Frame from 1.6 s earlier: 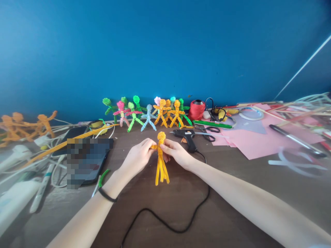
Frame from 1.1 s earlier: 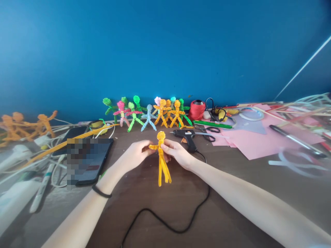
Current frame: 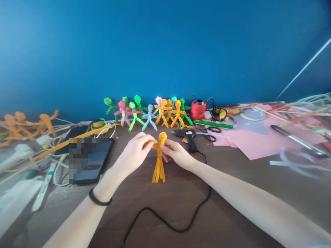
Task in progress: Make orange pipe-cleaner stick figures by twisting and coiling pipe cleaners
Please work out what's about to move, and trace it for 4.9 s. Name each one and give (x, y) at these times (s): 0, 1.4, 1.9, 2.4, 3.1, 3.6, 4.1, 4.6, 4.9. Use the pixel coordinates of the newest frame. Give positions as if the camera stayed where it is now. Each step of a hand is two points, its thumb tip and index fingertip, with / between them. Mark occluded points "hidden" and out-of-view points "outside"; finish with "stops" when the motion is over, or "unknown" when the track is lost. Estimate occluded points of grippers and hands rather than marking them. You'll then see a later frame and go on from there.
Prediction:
left hand: (152, 142)/(155, 145) (158, 150)/(162, 153) (154, 150)/(153, 153) (152, 148)/(154, 150) (156, 149)/(156, 149) (155, 146)/(157, 151) (157, 150)/(157, 154) (156, 152)/(157, 157) (151, 151)/(152, 153)
right hand: (160, 146)/(162, 152) (163, 145)/(164, 151) (161, 150)/(163, 154) (161, 157)/(157, 158) (159, 152)/(159, 154) (159, 150)/(163, 153) (161, 146)/(163, 151) (158, 148)/(161, 152) (156, 155)/(160, 158)

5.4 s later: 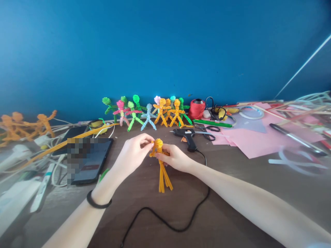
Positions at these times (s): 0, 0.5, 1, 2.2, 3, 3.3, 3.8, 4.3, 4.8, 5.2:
orange pipe-cleaner stick figure: (161, 159) (162, 158) (165, 151) (162, 158) (161, 157) (162, 157) (163, 154) stops
left hand: (152, 144)/(154, 144) (161, 147)/(161, 150) (157, 150)/(157, 149) (151, 148)/(156, 145) (157, 147)/(155, 146) (158, 148)/(158, 144) (157, 147)/(160, 144) (156, 149)/(160, 144) (154, 149)/(160, 148) (153, 151)/(154, 158)
right hand: (156, 154)/(155, 156) (158, 151)/(161, 153) (161, 142)/(164, 147) (157, 154)/(156, 155) (157, 153)/(158, 155) (158, 151)/(160, 153) (158, 148)/(160, 151) (157, 147)/(161, 150) (157, 148)/(162, 152) (157, 148)/(162, 153)

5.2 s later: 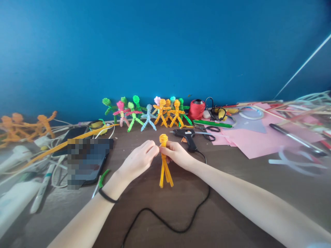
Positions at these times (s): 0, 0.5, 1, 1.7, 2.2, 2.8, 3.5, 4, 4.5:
orange pipe-cleaner stick figure: (163, 155) (160, 150) (159, 150) (159, 150) (159, 150) (158, 150) (156, 150) (155, 146) (152, 145)
left hand: (153, 152)/(154, 159) (153, 147)/(150, 144) (158, 149)/(154, 146) (157, 148)/(153, 150) (157, 149)/(153, 149) (158, 148)/(155, 143) (158, 148)/(153, 148) (156, 147)/(155, 142) (153, 146)/(152, 141)
right hand: (157, 149)/(163, 153) (158, 150)/(161, 142) (158, 150)/(161, 142) (160, 148)/(162, 144) (161, 147)/(162, 144) (161, 146)/(163, 146) (160, 146)/(163, 146) (163, 146)/(164, 138) (153, 154)/(157, 155)

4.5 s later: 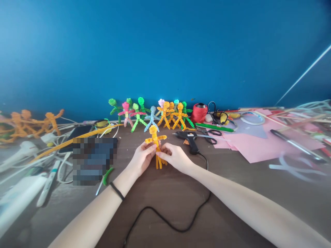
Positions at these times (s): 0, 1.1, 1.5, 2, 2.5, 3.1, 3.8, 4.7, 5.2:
orange pipe-cleaner stick figure: (157, 145) (156, 145) (156, 144) (155, 143) (154, 142) (151, 141) (150, 142) (162, 143) (165, 139)
left hand: (157, 146)/(156, 142) (159, 153)/(161, 145) (157, 151)/(159, 144) (158, 147)/(159, 148) (156, 145)/(158, 148) (154, 144)/(157, 146) (153, 145)/(156, 144) (158, 151)/(164, 149) (156, 152)/(163, 139)
right hand: (157, 153)/(160, 155) (159, 156)/(160, 154) (161, 155)/(160, 151) (162, 154)/(155, 152) (159, 157)/(151, 149) (162, 157)/(152, 156) (158, 150)/(155, 149) (158, 148)/(159, 154) (161, 143)/(161, 148)

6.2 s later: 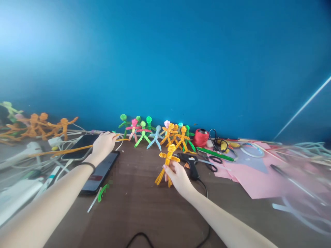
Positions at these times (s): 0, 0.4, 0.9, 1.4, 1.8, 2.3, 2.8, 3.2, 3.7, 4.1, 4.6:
orange pipe-cleaner stick figure: (168, 163) (168, 162) (173, 159) (170, 159) (168, 160) (167, 161) (168, 162) (170, 160) stops
long orange pipe cleaner: (84, 147) (109, 128) (142, 162) (142, 159) (144, 162) (144, 162) (146, 161) (147, 161) (147, 161) (147, 162) (149, 164)
left hand: (117, 137)/(116, 140) (135, 120)/(141, 118) (166, 144)/(171, 151) (165, 161)/(166, 163) (165, 163)/(170, 163) (165, 164)/(168, 168) (166, 164)/(168, 169) (168, 162)/(172, 164) (167, 163)/(171, 162) (168, 162)/(170, 165) (169, 159)/(167, 167)
right hand: (164, 165)/(164, 169) (165, 164)/(165, 169) (170, 160)/(169, 165) (168, 164)/(165, 165) (167, 167)/(162, 164) (167, 169)/(166, 165) (168, 166)/(168, 163) (170, 165)/(171, 160) (170, 164)/(172, 164) stops

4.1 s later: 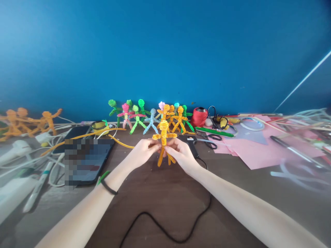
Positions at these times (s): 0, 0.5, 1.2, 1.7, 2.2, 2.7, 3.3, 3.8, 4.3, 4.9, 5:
orange pipe-cleaner stick figure: (164, 143) (165, 141) (166, 142) (166, 143) (168, 140) (170, 138) (170, 138) (169, 140) stops
long orange pipe cleaner: (134, 147) (135, 150) (136, 149) (137, 149) (139, 152) (142, 153) (139, 149) (137, 156) (136, 158) (137, 166) (138, 168)
left hand: (163, 145)/(166, 148) (163, 142)/(163, 150) (163, 143)/(162, 148) (163, 143)/(163, 147) (162, 146)/(162, 154) (170, 154)/(173, 149) (166, 147)/(166, 144) (164, 147)/(166, 155) (163, 148)/(167, 141) (163, 149)/(162, 151) (164, 149)/(162, 151)
right hand: (165, 147)/(168, 149) (166, 146)/(168, 147) (164, 146)/(165, 147) (164, 147)/(166, 150) (167, 144)/(168, 146) (169, 141)/(170, 144) (168, 142)/(170, 145) (167, 144)/(169, 149) stops

